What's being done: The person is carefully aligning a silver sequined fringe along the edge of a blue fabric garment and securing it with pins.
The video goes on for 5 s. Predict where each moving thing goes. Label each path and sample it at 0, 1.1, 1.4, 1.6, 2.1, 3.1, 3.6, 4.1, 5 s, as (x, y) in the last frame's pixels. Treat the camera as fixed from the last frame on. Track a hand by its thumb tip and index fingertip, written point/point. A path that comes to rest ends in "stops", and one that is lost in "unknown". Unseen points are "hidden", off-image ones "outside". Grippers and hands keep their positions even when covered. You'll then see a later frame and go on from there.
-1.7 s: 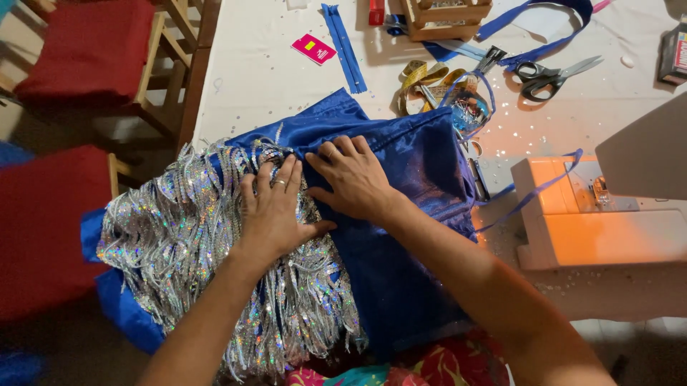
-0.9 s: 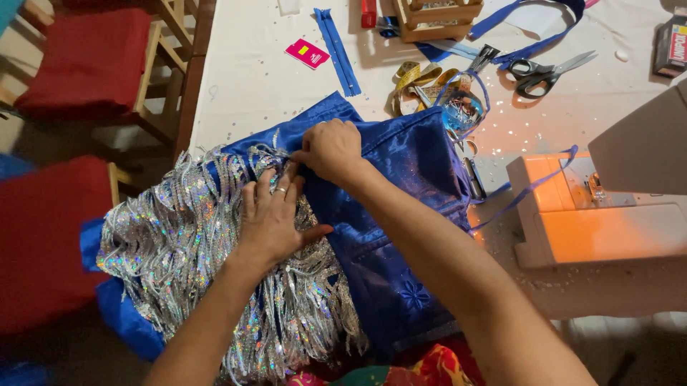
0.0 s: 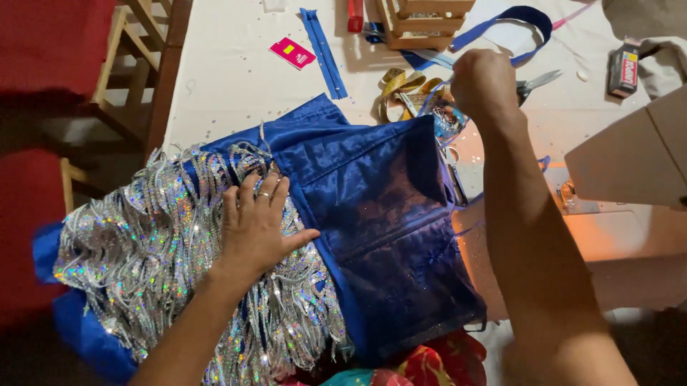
blue satin garment with silver sequin fringe: (274, 241) (274, 241) (274, 241) (274, 241) (274, 241) (274, 241) (274, 241) (274, 241) (296, 252)
blue satin trim strip: (325, 252) (325, 252) (325, 252) (325, 252) (325, 252) (325, 252) (325, 252) (325, 252) (306, 230)
left hand: (318, 234)/(284, 179) (317, 239)/(309, 211) (314, 239)/(305, 224) (316, 236)/(300, 225) (315, 234)/(299, 225) (314, 236)/(302, 230) (307, 238)/(301, 233) (177, 276)/(144, 270) (189, 265)/(168, 274)
right hand: (472, 74)/(457, 74) (452, 101)/(468, 113) (463, 89)/(461, 92) (354, 208)/(354, 210) (322, 238)/(321, 236) (318, 241)/(321, 245) (317, 239)/(312, 226) (315, 239)/(302, 224) (321, 238)/(308, 219)

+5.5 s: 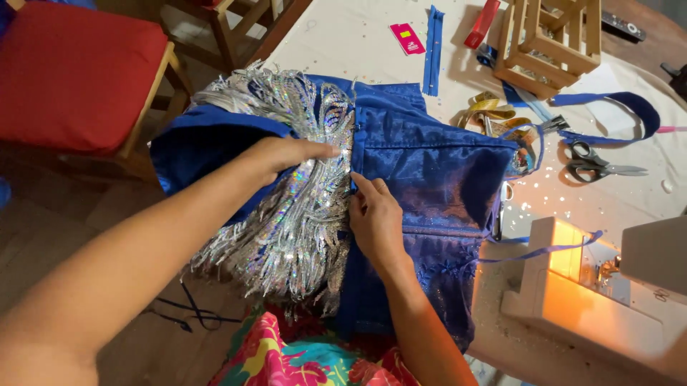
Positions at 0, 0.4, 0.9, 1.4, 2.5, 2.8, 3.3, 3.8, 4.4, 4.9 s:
left hand: (343, 152)/(300, 147) (368, 149)/(332, 143) (362, 158)/(345, 159) (362, 162)/(343, 157) (366, 168)/(341, 156) (366, 169)/(342, 158) (363, 167)/(341, 158) (370, 177)/(347, 165) (365, 174)/(346, 165) (371, 178)/(348, 167)
right hand: (358, 199)/(354, 175) (359, 200)/(354, 175) (361, 197)/(353, 173) (357, 199)/(351, 175) (355, 199)/(359, 201) (354, 200)/(362, 205) (366, 201)/(365, 205) (366, 205)/(363, 207) (367, 203)/(365, 208) (365, 200)/(363, 201)

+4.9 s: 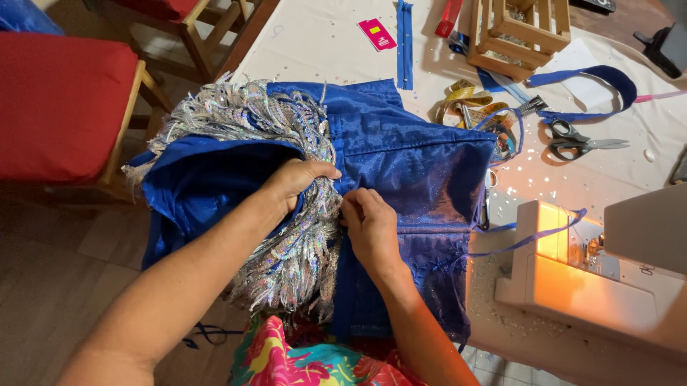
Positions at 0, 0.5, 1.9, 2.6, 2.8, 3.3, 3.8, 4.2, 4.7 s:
blue satin garment with silver sequin fringe: (324, 199) (317, 197) (304, 191) stops
blue satin trim strip: (342, 191) (340, 206) (340, 220) (341, 233) (341, 231) (335, 222) (336, 213) (340, 209) (344, 207)
left hand: (349, 180)/(327, 170) (297, 154)/(285, 145) (296, 203)/(281, 191) (345, 229)/(341, 219) (344, 223)/(342, 221) (334, 218)/(330, 219) (326, 248)/(315, 239) (332, 249)/(333, 230) (332, 261)/(338, 236)
right hand: (346, 203)/(344, 204) (370, 206)/(361, 193) (361, 264)/(368, 250) (346, 252)/(352, 243) (349, 251)/(352, 243) (345, 263)/(339, 239) (332, 268)/(333, 242) (333, 269)/(333, 249) (357, 251)/(351, 235)

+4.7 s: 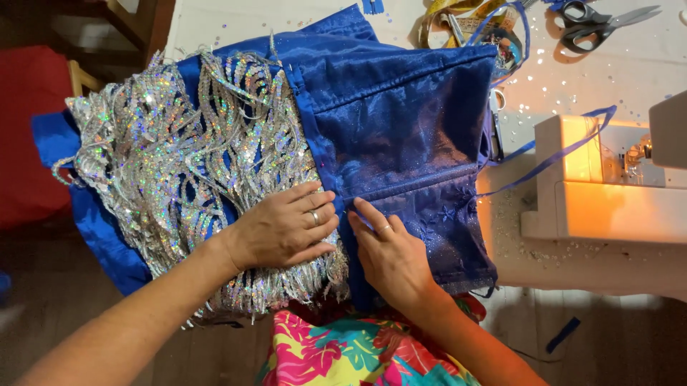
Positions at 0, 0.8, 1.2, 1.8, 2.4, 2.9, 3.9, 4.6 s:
left hand: (337, 251)/(337, 220) (335, 247)/(339, 212) (330, 205)/(330, 204) (340, 202)/(331, 207) (343, 202)/(331, 207) (348, 199)/(336, 204) (345, 200)/(335, 207) (333, 206)/(325, 208)
right hand: (362, 232)/(350, 216) (368, 244)/(340, 218) (367, 242)/(345, 213) (369, 243)/(345, 212) (368, 242)/(347, 213) (341, 223)/(354, 220) (345, 222)/(351, 221) (342, 239)/(340, 233)

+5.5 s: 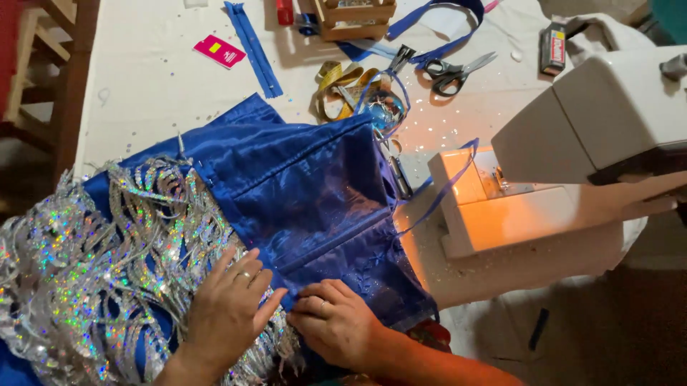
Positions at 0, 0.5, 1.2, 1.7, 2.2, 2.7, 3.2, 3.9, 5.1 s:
blue satin garment with silver sequin fringe: (209, 257) (209, 257) (209, 257) (209, 257) (209, 257) (209, 257) (209, 257) (209, 257) (239, 265)
left hand: (286, 290)/(270, 280) (286, 289)/(276, 281) (273, 292)/(272, 286) (280, 307)/(273, 295) (275, 308)/(268, 297) (278, 309)/(274, 292) (277, 309)/(275, 292) (285, 316)/(276, 302) (136, 330)/(130, 330)
right hand: (297, 317)/(288, 312) (394, 104)/(410, 101) (382, 111)/(403, 109) (405, 84)/(404, 91) (296, 280)/(289, 278) (284, 279)/(284, 276) (283, 283)/(281, 286) (286, 304)/(280, 303) (283, 303)/(282, 302)

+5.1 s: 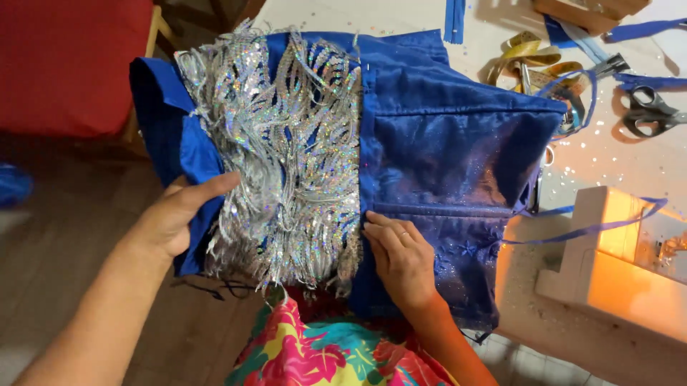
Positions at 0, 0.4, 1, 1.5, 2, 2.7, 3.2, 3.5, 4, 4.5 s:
blue satin garment with silver sequin fringe: (343, 174) (349, 181) (357, 194) (361, 196) (361, 183) (361, 176) (359, 177) (358, 177) (353, 178) (336, 186)
left hand: (248, 174)/(239, 173) (325, 191)/(297, 184) (381, 192)/(333, 181) (374, 196)/(338, 174) (368, 196)/(342, 171) (368, 200)/(344, 178) (374, 201)/(346, 186) (372, 204)/(347, 183) (335, 180)/(312, 158) (192, 159)/(158, 123)
right hand: (365, 228)/(363, 228) (369, 230)/(367, 230) (369, 233)/(370, 233) (373, 235)/(375, 236) (376, 235)/(383, 237) (374, 230)/(383, 233) (372, 231)/(382, 232) (374, 227)/(382, 228) (378, 229)/(378, 207) (371, 222)/(395, 181)

